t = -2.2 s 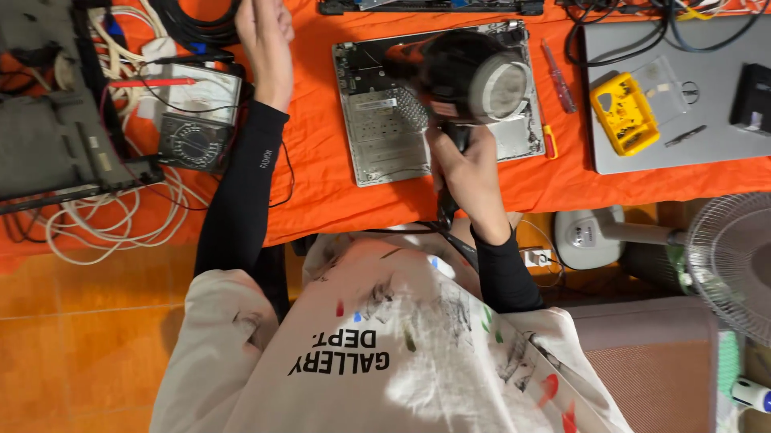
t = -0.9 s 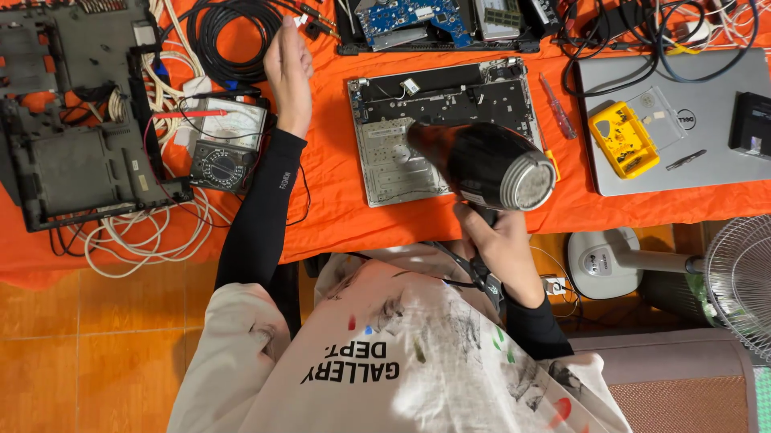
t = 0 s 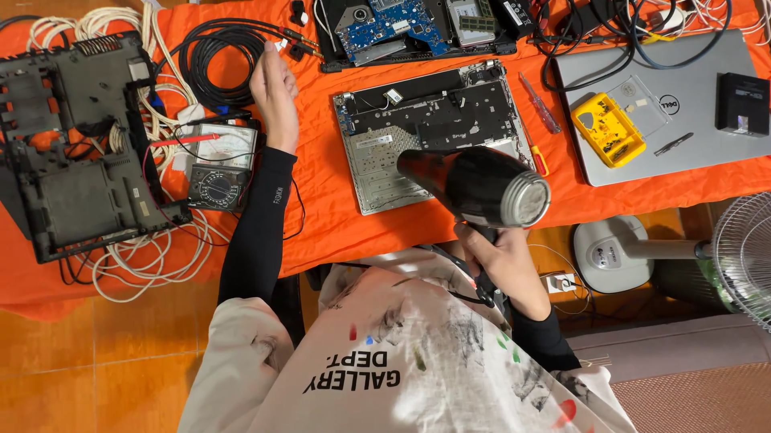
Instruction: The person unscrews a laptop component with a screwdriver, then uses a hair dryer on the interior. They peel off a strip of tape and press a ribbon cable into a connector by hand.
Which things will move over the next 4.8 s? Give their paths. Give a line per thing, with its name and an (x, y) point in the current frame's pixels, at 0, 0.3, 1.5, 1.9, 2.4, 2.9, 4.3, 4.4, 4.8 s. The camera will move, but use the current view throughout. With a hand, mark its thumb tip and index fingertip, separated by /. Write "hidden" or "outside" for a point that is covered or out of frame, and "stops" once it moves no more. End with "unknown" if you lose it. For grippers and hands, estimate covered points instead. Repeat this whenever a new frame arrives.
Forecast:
black hair dryer: (482, 185) (488, 182) (535, 176) (541, 177) (533, 184) (525, 187) (526, 203) (491, 207) (429, 144)
white flat ribbon cable: (281, 45) (280, 42) (283, 41) (283, 39) (280, 33) (281, 37) (250, 31) (245, 33) (219, 43)
left hand: (266, 49)/(275, 79) (265, 44)/(273, 78) (271, 45)/(280, 75) (271, 44)/(281, 75) (267, 39)/(276, 72) (270, 39)/(279, 70) (241, 36)/(258, 67) (230, 36)/(253, 66) (206, 51)/(239, 63)
right hand: (464, 227)/(463, 225) (463, 227)/(459, 224) (498, 218)/(499, 216) (502, 218)/(502, 219) (500, 223)/(499, 226) (498, 226)/(500, 231) (498, 244)/(497, 240) (482, 247)/(480, 240) (415, 194)/(407, 187)

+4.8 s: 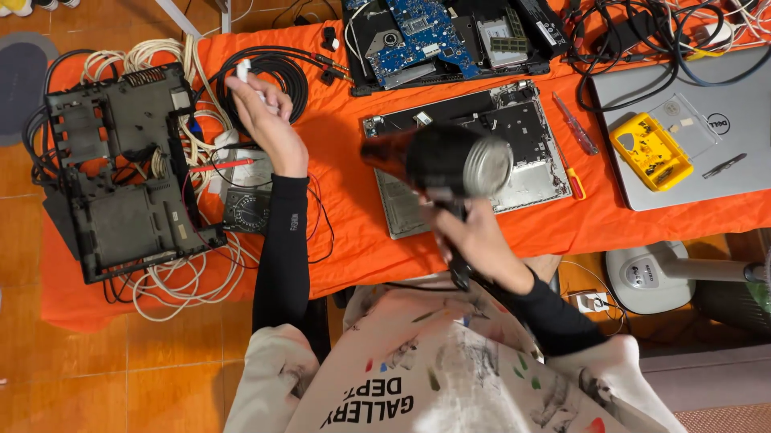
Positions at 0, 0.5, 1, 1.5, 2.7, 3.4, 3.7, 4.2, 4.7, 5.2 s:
black hair dryer: (446, 161) (331, 32) (299, 53) (288, 55) stops
white flat ribbon cable: (245, 73) (234, 122) (256, 107) (322, 105) (450, 99) (448, 92) (456, 93) (453, 105) (460, 112) (477, 106)
left hand: (232, 81)/(263, 91) (219, 122)/(240, 116) (235, 109)/(258, 109) (303, 89)/(318, 96) (448, 97)/(442, 84) (447, 98)/(439, 83) (447, 99)/(441, 86) (454, 113)/(451, 93) (457, 114)/(453, 106) (468, 120)/(463, 98)
right hand: (430, 214)/(422, 207) (340, 57)/(323, 64) (300, 51)/(290, 80) (343, 120)/(330, 103) (465, 109)/(461, 106) (471, 105)/(474, 92) (471, 102)/(476, 92) (465, 115)/(462, 98) (469, 124)/(462, 113) (478, 118)/(481, 106)

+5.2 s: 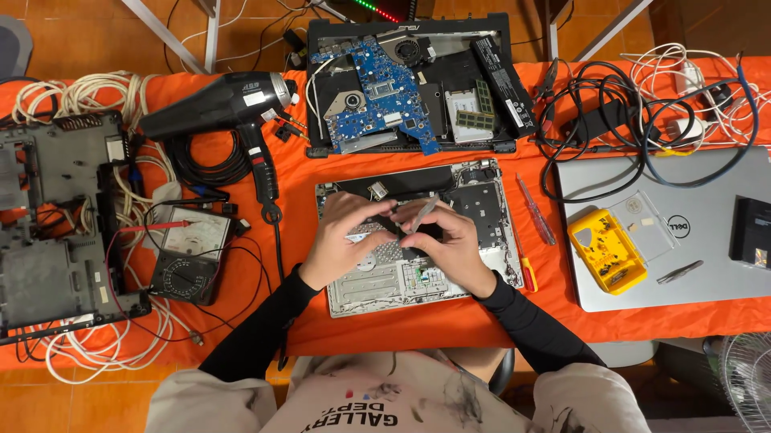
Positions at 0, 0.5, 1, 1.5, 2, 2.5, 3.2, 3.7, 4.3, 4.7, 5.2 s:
white flat ribbon cable: (402, 227) (394, 225) (390, 218) (388, 218) (389, 221) (389, 224) (381, 216) (383, 218) (386, 211) (390, 218) (379, 228)
left hand: (393, 239)/(388, 216) (384, 231)/(385, 220) (385, 226)/(385, 222) (390, 230)/(392, 221) (392, 232)/(391, 223) (392, 233)/(388, 228) (383, 224)/(381, 220) (383, 226)/(384, 216) (377, 223)/(381, 206) (378, 225)/(383, 215) (377, 238)/(381, 228)
right hand: (400, 245)/(405, 232) (398, 241)/(405, 225) (403, 230)/(408, 202) (404, 232)/(406, 223) (403, 232)/(406, 226) (403, 234)/(405, 226) (401, 227)/(407, 223) (406, 227)/(408, 221) (409, 228)/(411, 222) (407, 224)/(404, 200) (394, 236)/(391, 220)

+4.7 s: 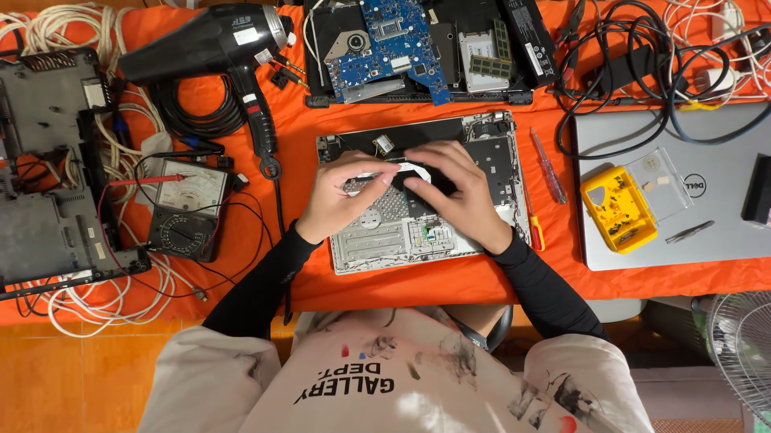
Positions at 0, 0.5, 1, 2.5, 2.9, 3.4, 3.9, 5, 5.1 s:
white flat ribbon cable: (400, 167) (387, 177) (379, 167) (382, 165) (378, 173) stops
left hand: (386, 175)/(392, 163) (384, 188)/(389, 178) (382, 181)/(385, 169) (354, 156)/(351, 140) (363, 163)/(362, 152) (374, 169)/(370, 167) (373, 173)/(369, 168) (367, 169)/(365, 165) (366, 167)/(363, 163)
right hand: (418, 174)/(416, 148) (403, 186)/(402, 169) (402, 180)/(400, 170) (401, 172)/(398, 160) (396, 178)/(394, 165) (388, 178)/(388, 163) (384, 183)/(386, 167) stops

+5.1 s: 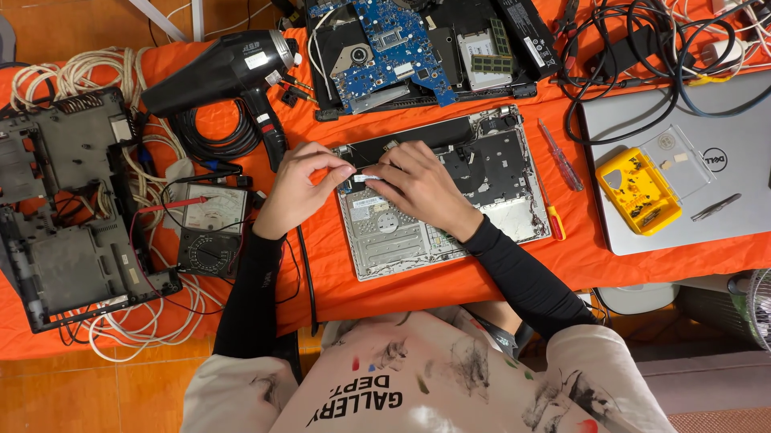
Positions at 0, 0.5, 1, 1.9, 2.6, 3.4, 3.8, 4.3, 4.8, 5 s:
right hand: (369, 187)/(368, 172) (370, 187)/(368, 170) (370, 185)/(367, 169) (371, 186)/(369, 170) (371, 183)/(369, 167) (367, 174)/(365, 159) (364, 173)/(363, 158) (365, 177)/(364, 163) stops

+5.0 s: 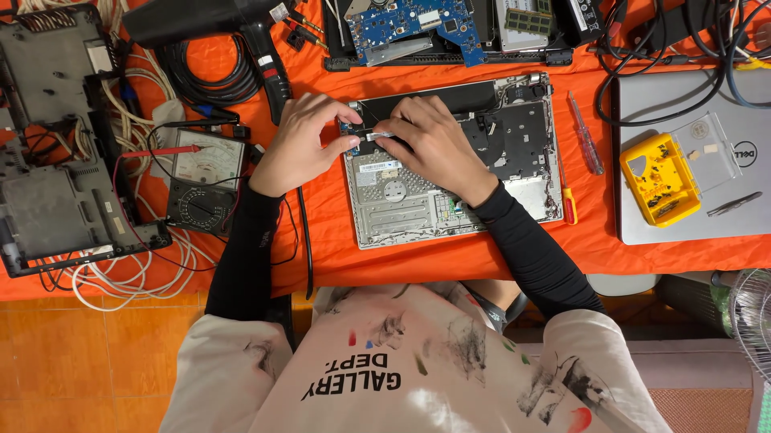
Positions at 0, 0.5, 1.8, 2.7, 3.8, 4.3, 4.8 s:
left hand: (358, 141)/(356, 125) (360, 143)/(354, 122) (355, 143)/(355, 125) (354, 150)/(353, 122) (354, 154)/(348, 114) stops
right hand: (379, 145)/(381, 129) (380, 148)/(380, 132) (377, 151)/(377, 136) (376, 145)/(377, 131) (371, 161)/(372, 144) (377, 155)/(376, 140) (375, 156)/(376, 141)

